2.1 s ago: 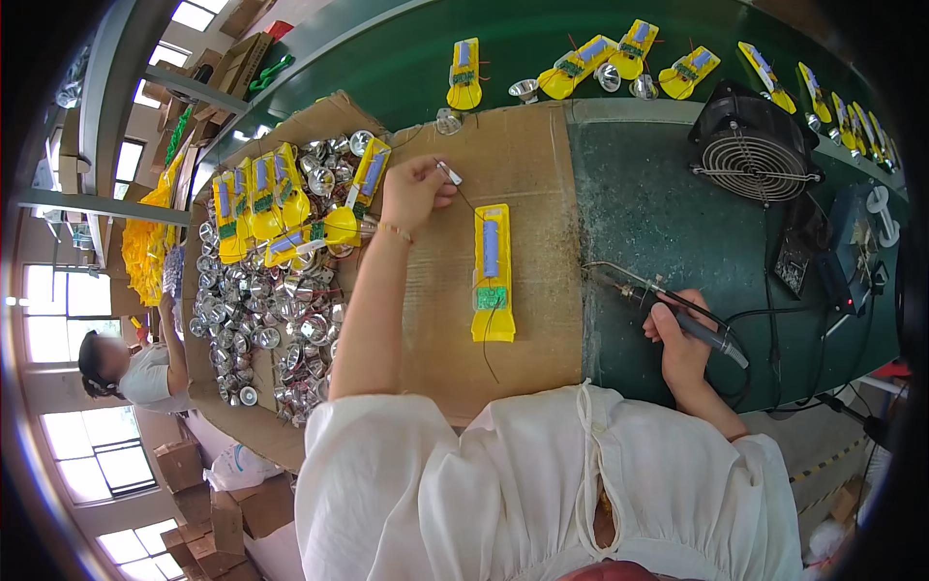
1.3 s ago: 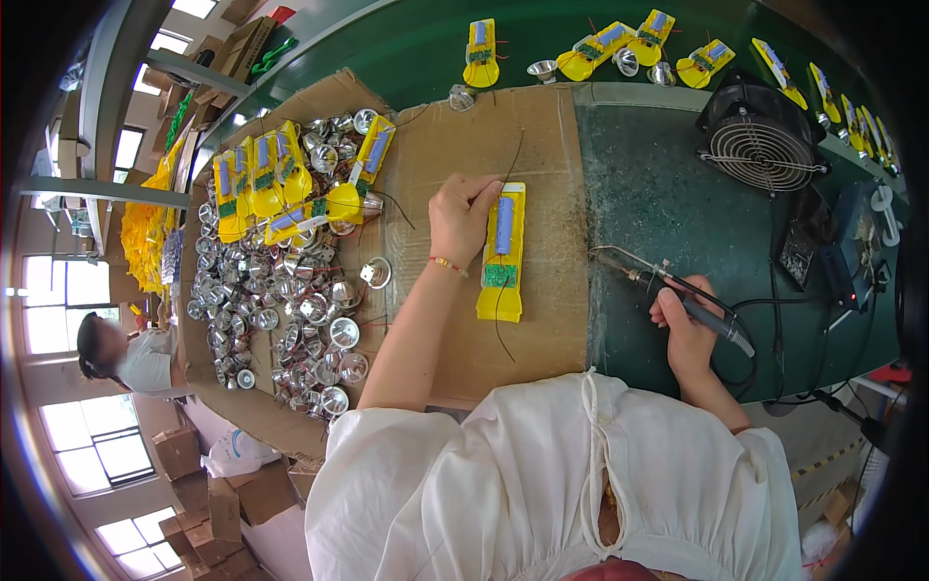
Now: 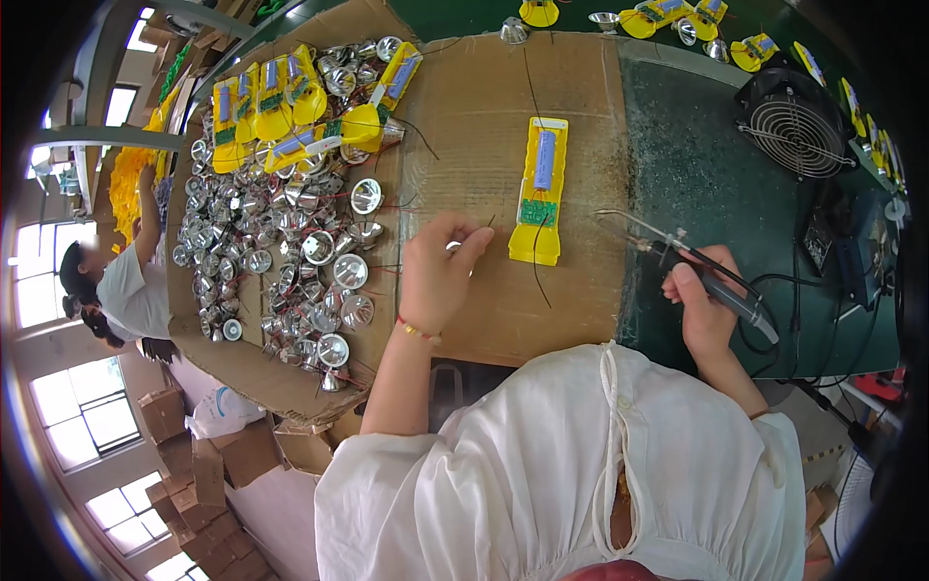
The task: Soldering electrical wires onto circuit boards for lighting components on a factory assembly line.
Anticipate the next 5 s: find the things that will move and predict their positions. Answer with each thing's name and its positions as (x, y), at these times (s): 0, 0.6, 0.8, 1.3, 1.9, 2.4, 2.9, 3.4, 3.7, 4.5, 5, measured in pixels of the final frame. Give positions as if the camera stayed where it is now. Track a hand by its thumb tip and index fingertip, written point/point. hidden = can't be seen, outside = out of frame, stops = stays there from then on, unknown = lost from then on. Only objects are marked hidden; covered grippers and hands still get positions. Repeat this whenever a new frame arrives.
soldering iron with grey handle: (703, 279) (651, 263) (654, 262) (677, 266) (658, 271) (684, 268) (710, 270) (715, 263) (713, 260) (724, 263) (690, 288)
yellow lamp housing with battery and circuit board: (540, 192) (540, 192) (540, 192) (540, 192) (540, 192) (540, 192) (544, 187) (516, 1) stops
yellow lamp housing with battery and circuit board: (319, 139) (319, 139) (319, 139) (319, 139) (319, 139) (319, 139) (319, 139) (319, 139) (316, 139) (559, 201) (559, 201)
silver reflector cup with wires: (456, 254) hidden hidden hidden hidden hidden (500, 277) (534, 41) stops
silver reflector cup with wires: (366, 195) (366, 195) (366, 195) (366, 195) (366, 195) (366, 195) (366, 195) (366, 195) (364, 202) (361, 221) (503, 284)
left hand: (491, 234)/(480, 233) (522, 224)/(512, 231) (523, 226)/(514, 230) (522, 222)/(514, 225) (527, 227)/(519, 225) (529, 227)/(521, 227) (525, 222)/(514, 229) (434, 76)/(446, 87) (344, 131)/(363, 144) (388, 199)/(370, 195) (502, 234)/(498, 232)
right hand: (676, 264)/(681, 256) (620, 251)/(628, 243) (621, 249)/(629, 243) (650, 252)/(655, 243) (628, 258)/(636, 250) (657, 252)/(661, 244) (685, 251)/(688, 246) (689, 243)/(689, 241) (685, 242)/(683, 239) (706, 245)/(706, 242) (662, 278)/(670, 267)

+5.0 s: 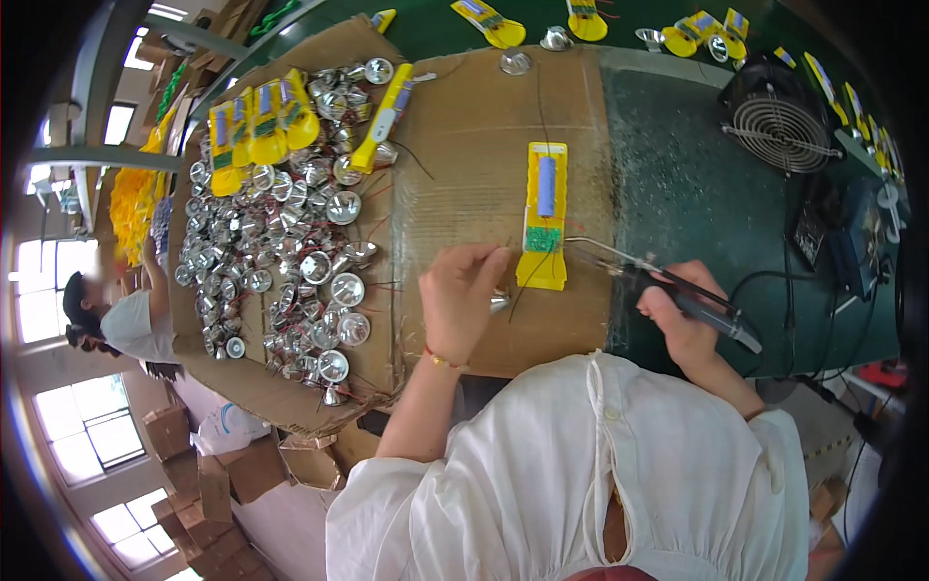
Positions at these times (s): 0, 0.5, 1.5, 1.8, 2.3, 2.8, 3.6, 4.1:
soldering iron with grey handle: (678, 298) (652, 297) (663, 301) (658, 302) (679, 297) (720, 276) (705, 281) (710, 274)
yellow lamp housing with battery and circuit board: (544, 216) (544, 216) (544, 216) (544, 216) (544, 216) (560, 215) (519, 15) (519, 15)
yellow lamp housing with battery and circuit board: (383, 118) (383, 118) (383, 118) (383, 118) (383, 118) (383, 118) (417, 63) (532, 193)
silver reflector cup with wires: (496, 301) hidden hidden hidden hidden (534, 315) (515, 62) (515, 62)
left hand: (494, 253)/(491, 251) (533, 258)/(526, 260) (530, 261)/(524, 256) (539, 264)/(533, 260) (538, 260)/(533, 257) (538, 257)/(533, 258) (415, 87)/(393, 64) (526, 153)/(509, 131)
right hand: (650, 289)/(658, 278) (621, 285)/(631, 278) (636, 290)/(643, 283) (630, 290)/(638, 285) (649, 286)/(656, 276) (698, 264)/(697, 259) (680, 267)/(685, 262) (688, 253)/(690, 251)

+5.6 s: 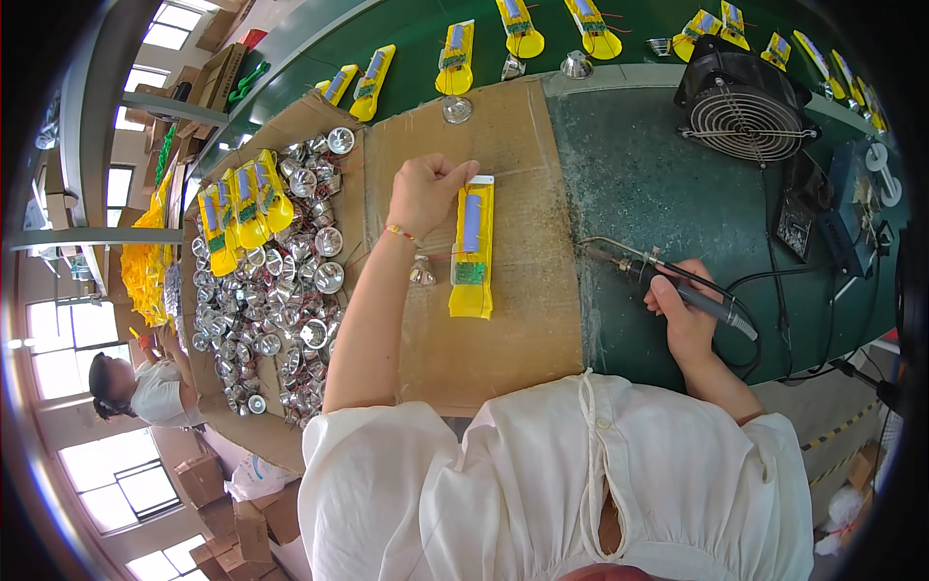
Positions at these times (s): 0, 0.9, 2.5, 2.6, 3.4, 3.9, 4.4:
soldering iron with grey handle: (682, 292) (688, 287) (686, 313) (667, 324) (648, 330) stops
silver reflector cup with wires: (421, 272) (421, 272) hidden (473, 369) (487, 369) (496, 368) (487, 363)
small white plastic end piece: (480, 179) (499, 196) stops
left hand: (474, 167)/(453, 184) (478, 282)/(461, 267) (485, 361)/(483, 355) (489, 323)/(487, 325) (510, 311)/(504, 316) (501, 324)/(493, 318) (504, 319)/(499, 322)
right hand: (655, 277)/(660, 272) (667, 270)/(668, 265) (653, 298)/(656, 289) (633, 317)/(642, 303) (610, 318)/(619, 308) stops

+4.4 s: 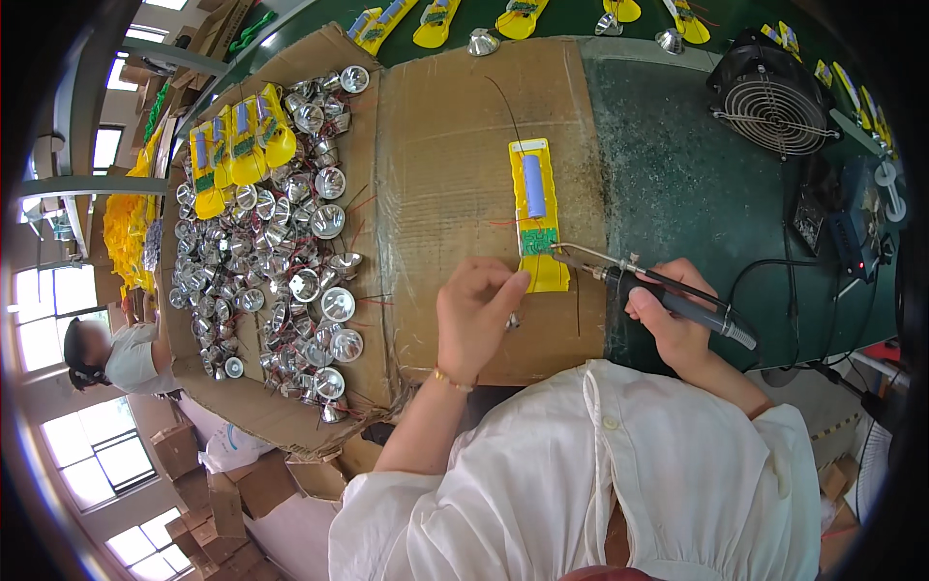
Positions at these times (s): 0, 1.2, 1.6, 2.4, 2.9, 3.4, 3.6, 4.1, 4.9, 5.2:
soldering iron with grey handle: (671, 299) (706, 283) (702, 276) (711, 270) (715, 257) (716, 262) (711, 259) (707, 278) (661, 283) (680, 281)
yellow lamp housing with battery and circuit board: (536, 215) (541, 211) (607, 3) outside stops
yellow lamp housing with battery and circuit board: (438, 20) (438, 20) (438, 20) (494, 133) (536, 201) stops
silver reflector cup with wires: (511, 320) (553, 301) (589, 60) (627, 28) stops
silver reflector cup with wires: hidden hidden hidden hidden (344, 337) (430, 235) (439, 237) stops
silver reflector cup with wires: hidden hidden hidden hidden (342, 302) (377, 201) (420, 176) stops
silver reflector cup with wires: hidden hidden hidden hidden hidden (400, 247) (402, 255) (450, 279) (521, 303) (520, 304)
small white plastic end piece: (531, 145) (526, 149) outside hidden hidden hidden hidden hidden hidden hidden
left hand: (523, 276)/(517, 280) (511, 270)/(505, 277) (574, 46)/(565, 53) (519, 174)/(494, 132) (368, 309)/(295, 333) (439, 233)/(383, 202) (434, 254)/(400, 221) (459, 242)/(453, 232) (534, 239)/(521, 243) (535, 240)/(523, 243)
right hand: (637, 287)/(646, 278) (676, 268)/(684, 261) (673, 262)/(684, 256) (685, 254)/(690, 246) (693, 239)/(693, 234) (692, 244)/(692, 239) (691, 245)/(692, 239) (678, 264)/(685, 252) (623, 271)/(636, 264) (643, 267)/(651, 257)

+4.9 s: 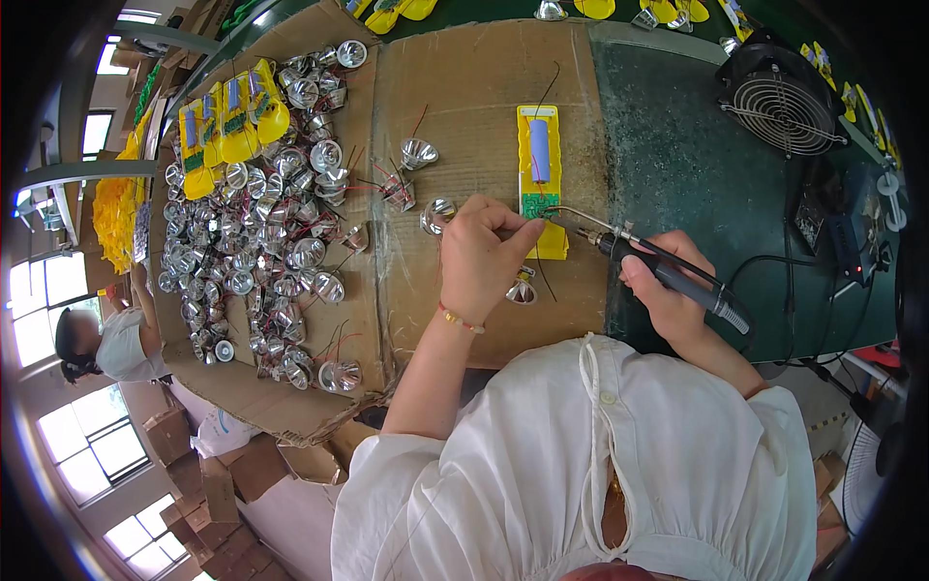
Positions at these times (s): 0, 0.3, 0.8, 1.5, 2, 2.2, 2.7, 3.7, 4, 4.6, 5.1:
soldering iron with grey handle: (663, 272) (683, 271) (697, 278) (681, 275) (659, 255) (662, 253) (684, 266) (703, 259) (709, 254) (721, 245) (707, 232)
yellow lamp housing with battery and circuit board: (540, 182) (540, 182) (540, 182) (540, 182) (540, 182) (540, 182) (540, 182) (540, 182) (554, 180) (247, 170) (168, 260)
left hand: (535, 222)/(521, 225) (536, 223)/(522, 225) (530, 221)/(510, 224) (526, 227)/(521, 237) (533, 225)/(524, 238) (533, 223)/(524, 239) (532, 223)/(522, 236) (530, 236)/(518, 222) (535, 227)/(527, 216) (243, 219)/(245, 224) (175, 271)/(175, 278)
right hand: (626, 258)/(639, 252) (646, 255)/(654, 245) (670, 264)/(674, 254) (641, 259)/(648, 249) (625, 241)/(632, 234) (630, 237)/(635, 232) (650, 248)/(657, 238) (674, 244)/(678, 235) (682, 239)/(687, 228) (695, 226)/(694, 219) (694, 225)/(691, 216)

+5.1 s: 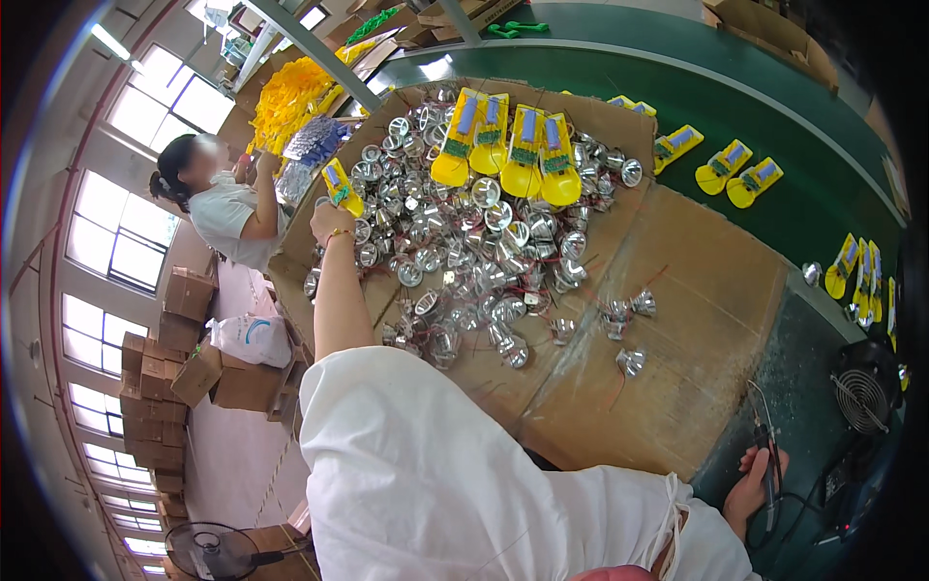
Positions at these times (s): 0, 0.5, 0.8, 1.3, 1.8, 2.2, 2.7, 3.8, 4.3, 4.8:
soldering iron with grey handle: (769, 458) (766, 464) (750, 463) (745, 466) (767, 467) (759, 496) (741, 476) (749, 484) (745, 481) (735, 495)
yellow lamp housing with battery and circuit board: (341, 189) (333, 182) (341, 186) (366, 197) stops
yellow lamp housing with battery and circuit board: (755, 182) (755, 182) (755, 182) (755, 195) (715, 375) stops
silver reflector cup with wires: (643, 302) (643, 302) (643, 302) (643, 302) (643, 302) (667, 329) (647, 428) (648, 416) hidden hidden
left hand: (339, 202)/(333, 206) (344, 187)/(324, 191) (507, 64)/(497, 36) (742, 225)/(729, 220) (680, 308)/(663, 299) (672, 300)/(667, 298) (677, 397)/(670, 395) (683, 388)/(681, 386) (686, 394)/(680, 392) (687, 396)/(680, 395)
right hand: (765, 449)/(766, 441) (762, 455)/(765, 449) (743, 449)/(749, 447) (732, 448)/(741, 444) (764, 451)/(764, 446) (750, 477)/(757, 470) (730, 451)/(735, 449) (743, 462)/(745, 458) (734, 458)/(739, 455) (722, 463)/(736, 459)

